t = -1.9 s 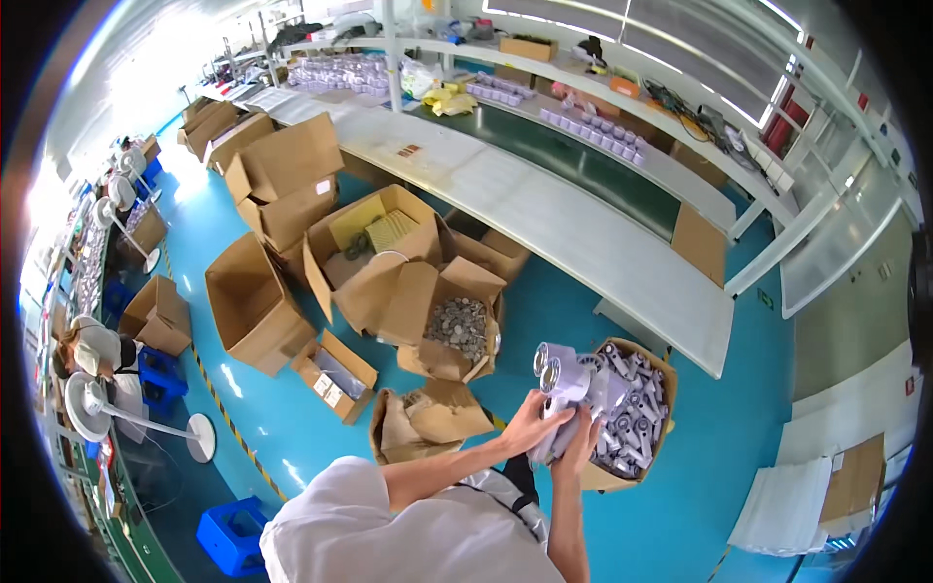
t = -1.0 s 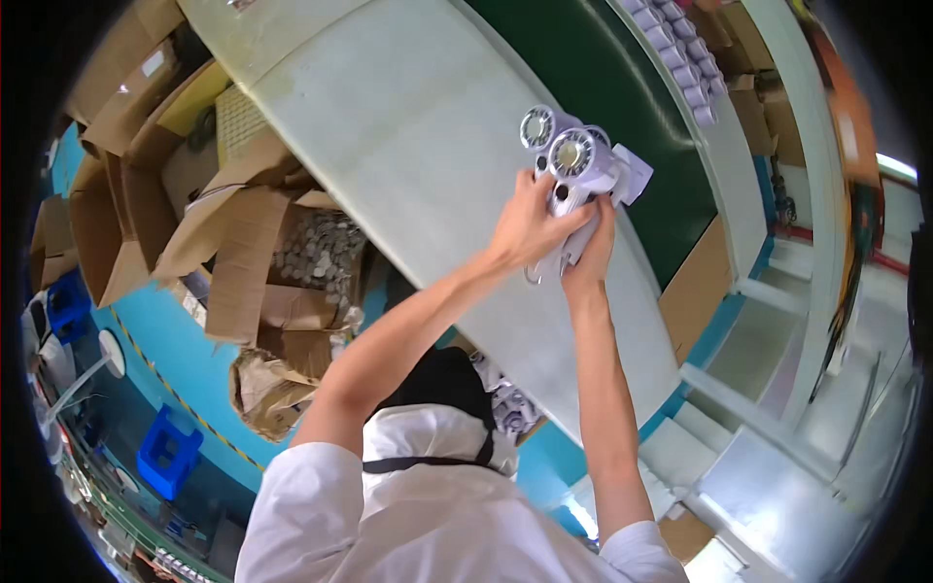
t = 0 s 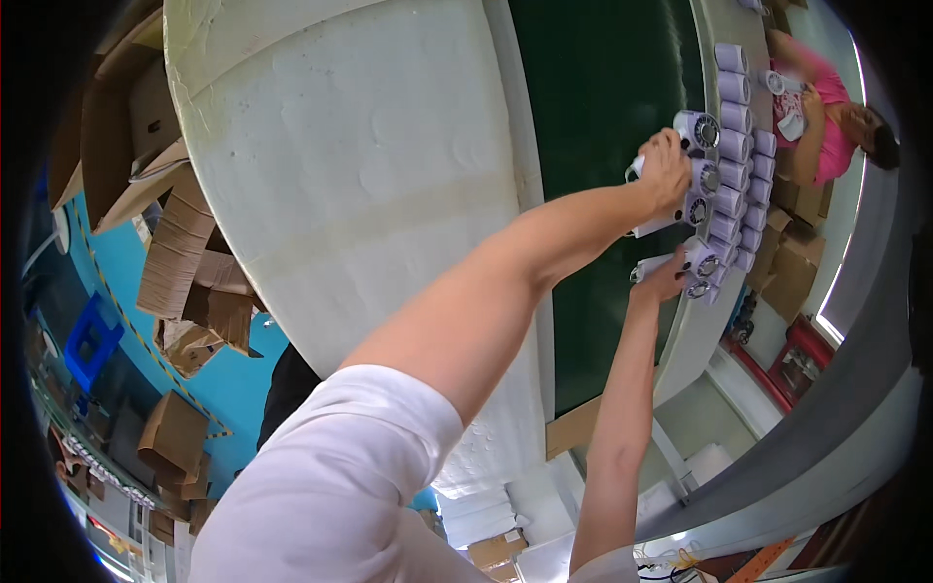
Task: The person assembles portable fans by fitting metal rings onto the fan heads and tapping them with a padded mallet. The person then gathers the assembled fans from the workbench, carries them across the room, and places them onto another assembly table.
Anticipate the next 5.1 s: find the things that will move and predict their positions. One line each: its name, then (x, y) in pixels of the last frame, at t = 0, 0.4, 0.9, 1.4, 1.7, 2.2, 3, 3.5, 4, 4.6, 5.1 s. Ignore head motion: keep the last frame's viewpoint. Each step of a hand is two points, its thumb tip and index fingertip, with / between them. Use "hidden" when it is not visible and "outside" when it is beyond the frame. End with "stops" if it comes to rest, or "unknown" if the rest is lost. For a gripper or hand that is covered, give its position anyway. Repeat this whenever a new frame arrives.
bunch of lavender handheld fans: (688, 204) (676, 205) (673, 220) stops
bunch of lavender handheld fans: hidden hidden hidden hidden (141, 494) (141, 494) (141, 494) (144, 489) (120, 478) stops
left hand: (675, 189)/(667, 163) (669, 177)/(673, 149) (493, 312)/(495, 295) (260, 429)/(264, 424) (303, 461)/(314, 464) (186, 446)/(191, 443) (145, 471)/(148, 475) (142, 467)/(146, 475) (119, 456)/(125, 464) (148, 476)/(154, 484) (128, 471)/(135, 472)
right hand: (681, 243)/(677, 257) (666, 237)/(662, 249) (380, 341)/(407, 316) (395, 275)/(401, 240) (279, 324)/(277, 297) (181, 330)/(182, 320) (92, 422)/(90, 417) (74, 413)/(70, 411) (68, 408)/(65, 408) (112, 453)/(111, 455) (119, 456)/(112, 452)

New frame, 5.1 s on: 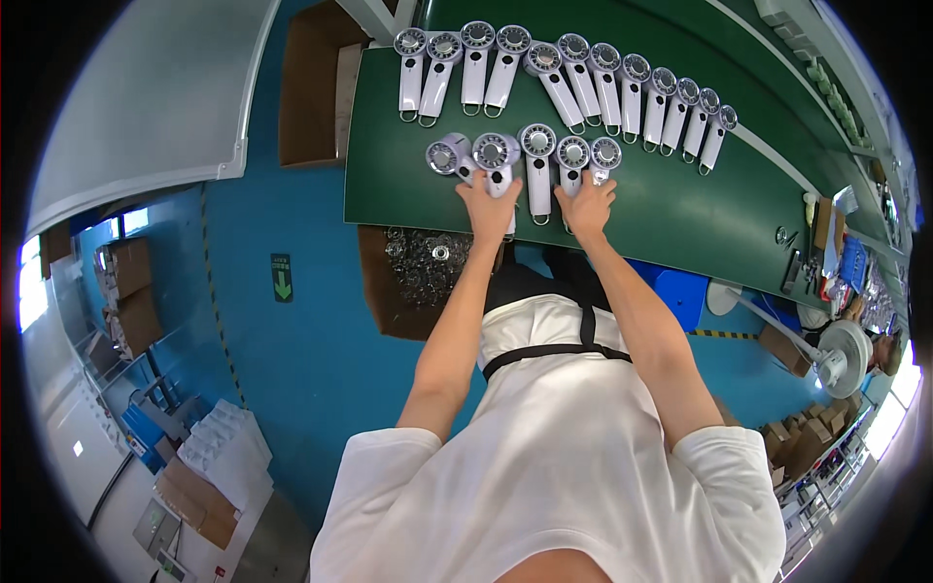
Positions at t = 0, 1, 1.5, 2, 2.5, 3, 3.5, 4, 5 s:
bunch of lavender handheld fans: (534, 163) (653, 272) (559, 560) outside outside outside outside outside outside
left hand: (517, 183)/(486, 172) (614, 256)/(614, 239) (563, 520)/(563, 513) (499, 561)/(499, 556) (466, 579)/(469, 574) outside outside outside (534, 580)/(539, 579)
right hand: (559, 191)/(584, 172) (618, 271)/(632, 265) (559, 532)/(557, 528) (496, 566)/(492, 563) outside/(459, 577) outside outside outside (463, 581)/(459, 579)

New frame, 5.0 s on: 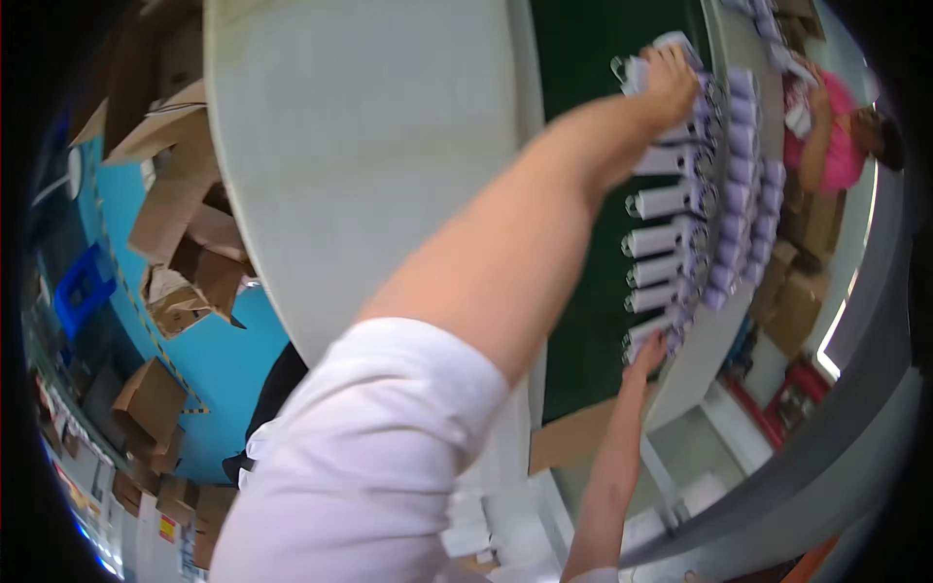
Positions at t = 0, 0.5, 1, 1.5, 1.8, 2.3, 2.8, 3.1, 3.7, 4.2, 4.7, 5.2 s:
bunch of lavender handheld fans: (663, 291) (653, 293) (671, 305) (666, 315) stops
left hand: (677, 86)/(673, 65) (676, 80)/(688, 74) (712, 100)/(705, 68) (695, 129)/(694, 113) (536, 242)/(537, 228) (203, 375)/(206, 367) (284, 437)/(290, 441) (182, 425)/(186, 421) (184, 424)/(188, 423) (86, 411)/(89, 411) (73, 392)/(80, 399) (69, 399)/(74, 398)
right hand: (656, 325)/(659, 325) (650, 320)/(643, 327) (645, 322)/(649, 329) (622, 337)/(637, 346) (456, 342)/(485, 333) (451, 270)/(470, 260) (258, 277)/(264, 253) (190, 269)/(196, 267) (88, 400)/(86, 393) (68, 391)/(64, 385) (65, 384)/(59, 377) (62, 391)/(60, 381)

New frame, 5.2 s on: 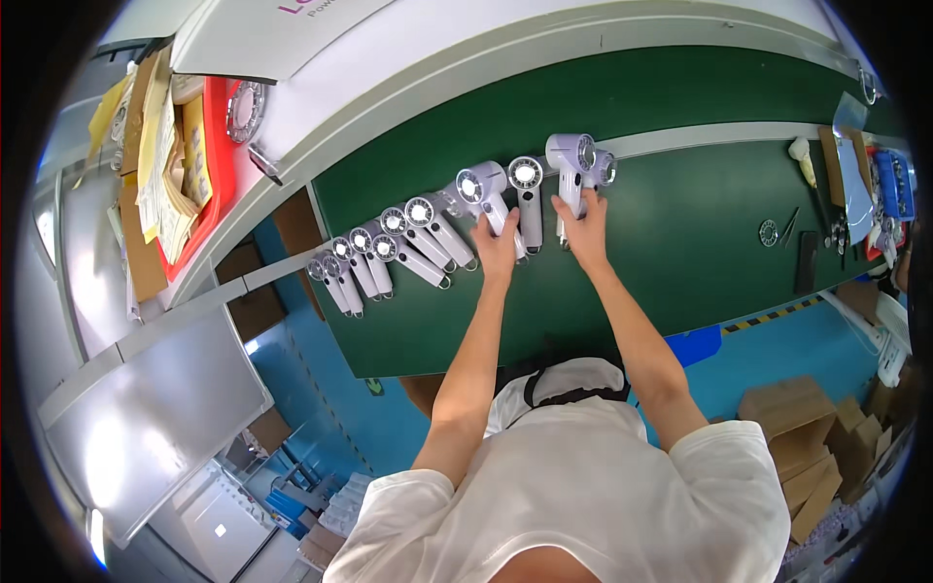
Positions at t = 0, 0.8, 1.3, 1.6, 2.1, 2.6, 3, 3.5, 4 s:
bunch of lavender handheld fans: (529, 187) (615, 364) (618, 553) outside outside outside outside outside outside
left hand: (515, 213)/(501, 214) (577, 331)/(595, 316) (614, 506)/(617, 500) (572, 554)/(577, 546) outside/(542, 581) outside outside outside outside
right hand: (552, 203)/(572, 196) (578, 343)/(604, 328) (606, 513)/(613, 516) (567, 553)/(567, 555) outside/(532, 582) outside outside outside outside

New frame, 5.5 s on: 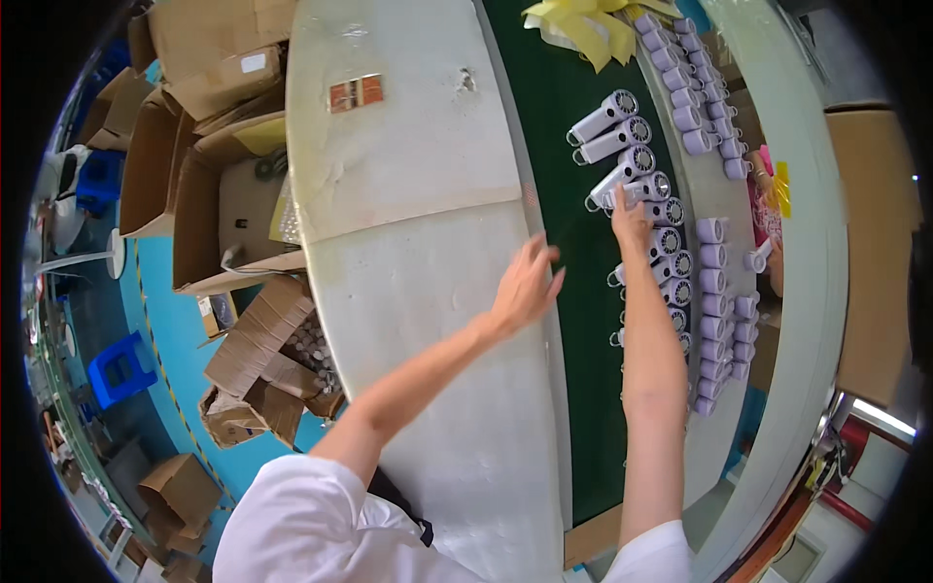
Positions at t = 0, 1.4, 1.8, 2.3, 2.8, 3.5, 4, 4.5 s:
left hand: (562, 275)/(557, 256) (520, 417)/(538, 413) outside/(329, 577) (315, 541)/(319, 538) (181, 526)/(191, 523) (133, 491)/(138, 491) (121, 490)/(122, 496) (118, 484)/(122, 491)
right hand: (620, 189)/(643, 202) (349, 525)/(352, 527) (212, 388)/(213, 383) (198, 486)/(199, 475) (168, 511)/(171, 502) (116, 456)/(117, 451) (106, 472)/(105, 469) (109, 471)/(104, 464)

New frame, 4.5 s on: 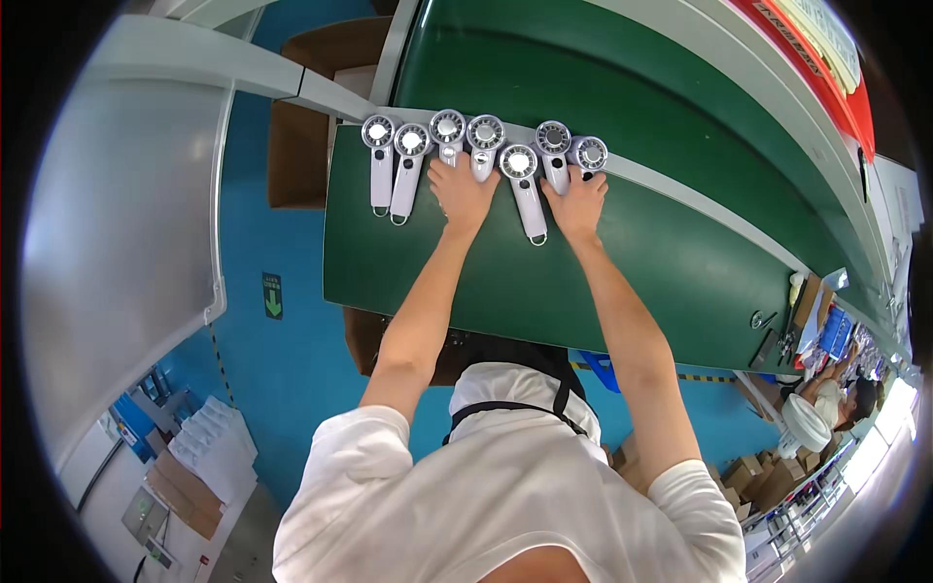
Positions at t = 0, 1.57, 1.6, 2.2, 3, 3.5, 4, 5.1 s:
bunch of lavender handheld fans: (518, 163) (548, 553) (541, 560) outside outside outside outside outside
left hand: (493, 175)/(466, 164) (555, 533)/(557, 524) (546, 540)/(550, 531) (469, 579)/(470, 573) outside/(461, 579) (467, 582)/(470, 576) stops
right hand: (544, 185)/(569, 170) (543, 544)/(540, 543) (535, 550)/(531, 550) (464, 580)/(459, 577) outside/(454, 581) outside/(465, 580) (449, 579)/(446, 576) outside

